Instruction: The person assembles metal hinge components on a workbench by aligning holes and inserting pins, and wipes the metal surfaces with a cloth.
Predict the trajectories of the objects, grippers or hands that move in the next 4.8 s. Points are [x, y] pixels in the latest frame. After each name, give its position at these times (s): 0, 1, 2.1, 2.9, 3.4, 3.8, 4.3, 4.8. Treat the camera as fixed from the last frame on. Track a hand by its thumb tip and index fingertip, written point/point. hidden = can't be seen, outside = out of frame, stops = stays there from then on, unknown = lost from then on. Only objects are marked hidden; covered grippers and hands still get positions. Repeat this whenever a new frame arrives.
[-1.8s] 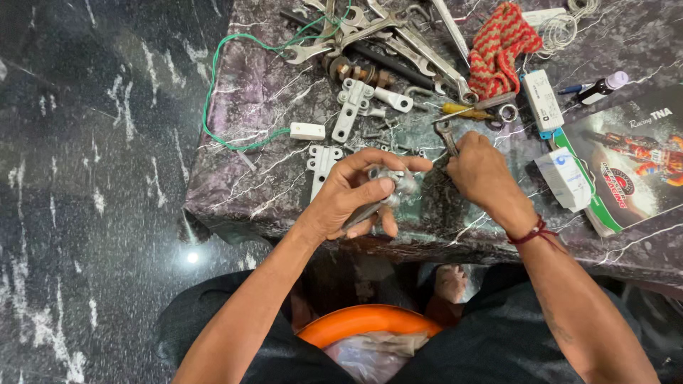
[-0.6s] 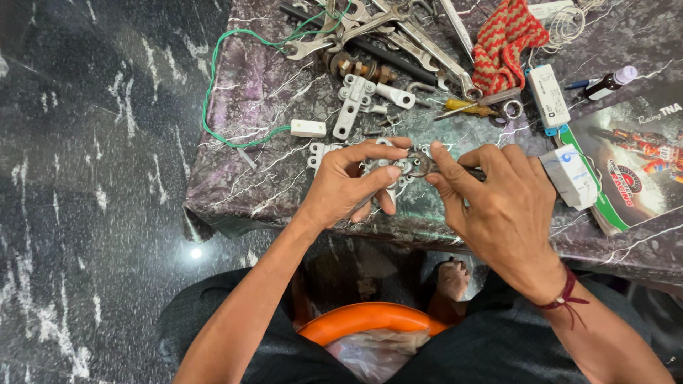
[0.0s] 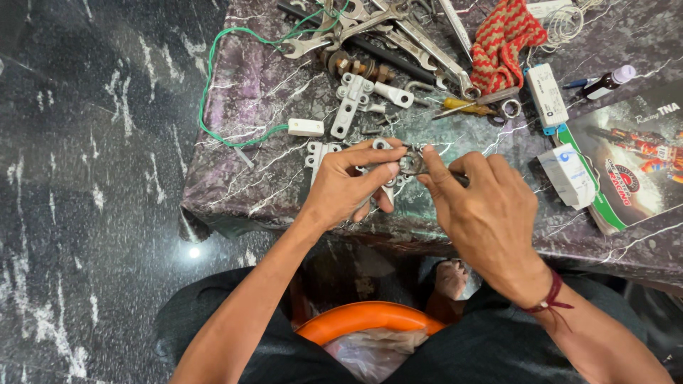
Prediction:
steel open-ended wrench: [452, 176] [454, 169] [454, 156] [444, 151] [441, 150] [444, 144] [451, 141] [453, 142]
long silver hinge plate: [376, 177] [379, 177] [381, 183] [374, 190] [370, 192] stops
left hand: [392, 170]/[403, 155] [395, 175]/[408, 158] [400, 177]/[413, 167] [390, 170]/[385, 141] [393, 169]/[390, 158] [386, 165]/[387, 158] [388, 165]/[390, 156] [381, 162]/[384, 152]
right hand: [425, 183]/[421, 148] [428, 181]/[421, 157] [438, 170]/[425, 155] [449, 166]/[416, 152] [446, 167]/[408, 149] [438, 159]/[420, 146] [469, 119]/[465, 126] [473, 121]/[479, 125]

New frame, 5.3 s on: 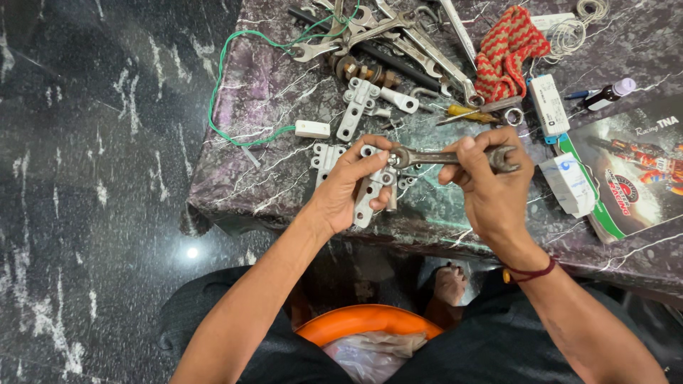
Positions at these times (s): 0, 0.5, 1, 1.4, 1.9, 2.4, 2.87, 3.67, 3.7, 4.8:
steel open-ended wrench: [452, 158] [429, 166] [427, 180] [430, 183] [431, 187] [431, 187] [435, 185] [434, 181] [433, 181] [442, 171]
long silver hinge plate: [369, 187] [362, 178] [364, 183] [364, 186] [369, 189] [374, 191] [372, 193] [374, 193] [373, 193] [380, 201]
left hand: [384, 154]/[388, 148] [372, 147]/[369, 141] [383, 155]/[377, 153] [380, 152]/[375, 150] [385, 155]/[381, 153] [390, 157]/[384, 158] [392, 162]/[385, 163] [386, 152]/[387, 163] [387, 153]/[388, 163] [412, 167]/[408, 179]
right hand: [469, 143]/[475, 145] [444, 160]/[453, 173] [408, 179]/[405, 160] [413, 177]/[411, 162] [413, 181]/[410, 162] [406, 177]/[405, 170] [410, 178]/[411, 179] [414, 172]/[414, 174] [414, 172]/[414, 173] [444, 174]/[435, 174]

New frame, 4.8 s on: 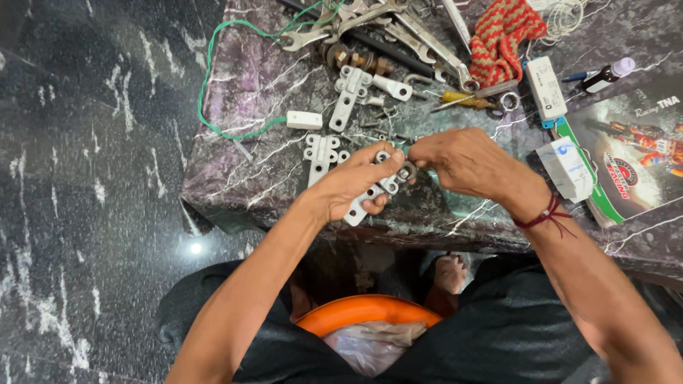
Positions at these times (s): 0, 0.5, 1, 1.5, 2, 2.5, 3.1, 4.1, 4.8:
steel open-ended wrench: [432, 158] [422, 146] [429, 134] [468, 149] [470, 161] stops
long silver hinge plate: [371, 191] [366, 187] [368, 184] [366, 178] [388, 169] [379, 173] [372, 177] stops
left hand: [402, 155]/[400, 168] [394, 152]/[406, 163] [394, 154]/[396, 154] [386, 139]/[388, 144] [399, 142]/[405, 142] [379, 133]/[396, 131] [373, 138]/[392, 142] stops
right hand: [436, 162]/[426, 162] [420, 156]/[405, 156] [418, 136]/[407, 139] [459, 141]/[465, 141] [429, 133]/[401, 148] [399, 148]/[407, 145] [399, 164]/[410, 140] [401, 161]/[397, 150] [400, 160]/[410, 140]

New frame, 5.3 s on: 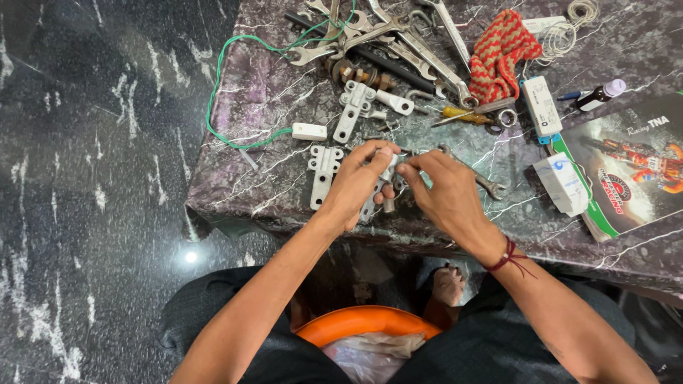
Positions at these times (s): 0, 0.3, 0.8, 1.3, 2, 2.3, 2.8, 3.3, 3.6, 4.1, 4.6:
long silver hinge plate: [378, 186] [377, 186] [374, 179] [370, 174] [384, 188] [384, 188] [384, 188] [384, 188] [385, 188] [377, 188] [378, 186]
left hand: [386, 151]/[397, 155] [386, 150]/[398, 154] [372, 146]/[392, 143] [368, 143]/[384, 135] [384, 155]/[397, 150] [385, 157]/[397, 151] [384, 157]/[397, 152] [384, 158]/[397, 153] [383, 158]/[397, 152] [381, 156]/[393, 152] [382, 156]/[392, 149]
right hand: [402, 170]/[406, 161] [405, 173]/[416, 156] [439, 170]/[437, 161] [423, 181]/[424, 172] [419, 170]/[414, 158] [410, 170]/[410, 159] [417, 171]/[413, 157] [413, 167]/[419, 153] [412, 174]/[412, 161] [409, 177]/[403, 169] [409, 176]/[406, 155]

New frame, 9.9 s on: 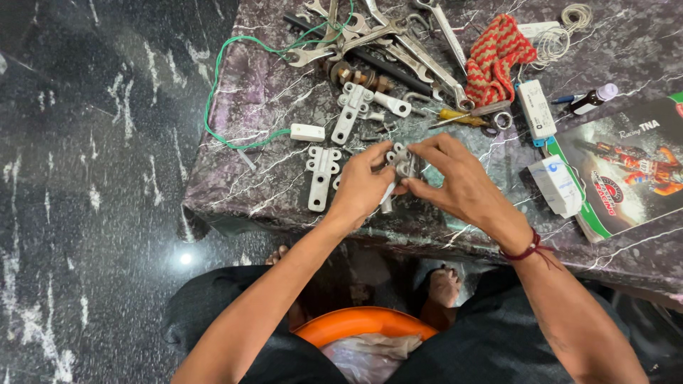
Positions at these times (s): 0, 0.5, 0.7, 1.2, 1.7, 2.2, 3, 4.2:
long silver hinge plate: [392, 173] [394, 166] [392, 155] [327, 115] [390, 168] [436, 156] [341, 179] [339, 171]
small four-hole clamp plate: [406, 163] [446, 137] [450, 144] [445, 168] [423, 196] [427, 197] [427, 197] hidden
long silver hinge plate: [320, 177] [320, 177] [320, 177] [320, 177] [320, 177] [320, 177] [306, 161] [304, 163]
small four-hole clamp plate: hidden hidden hidden [355, 180] [355, 180] [355, 180] hidden [370, 175]
left hand: [392, 169]/[391, 142] [387, 159]/[389, 139] [395, 156]/[391, 126] [323, 110]/[314, 94] [386, 161]/[380, 136] [364, 141]/[362, 126] [312, 176]/[296, 148] [313, 172]/[296, 141]
right hand: [412, 183]/[411, 147] [458, 133]/[446, 129] [460, 145]/[446, 123] [433, 170]/[436, 154] [426, 195]/[429, 174] [431, 163]/[439, 128] [349, 177]/[354, 163] [353, 157]/[357, 133]

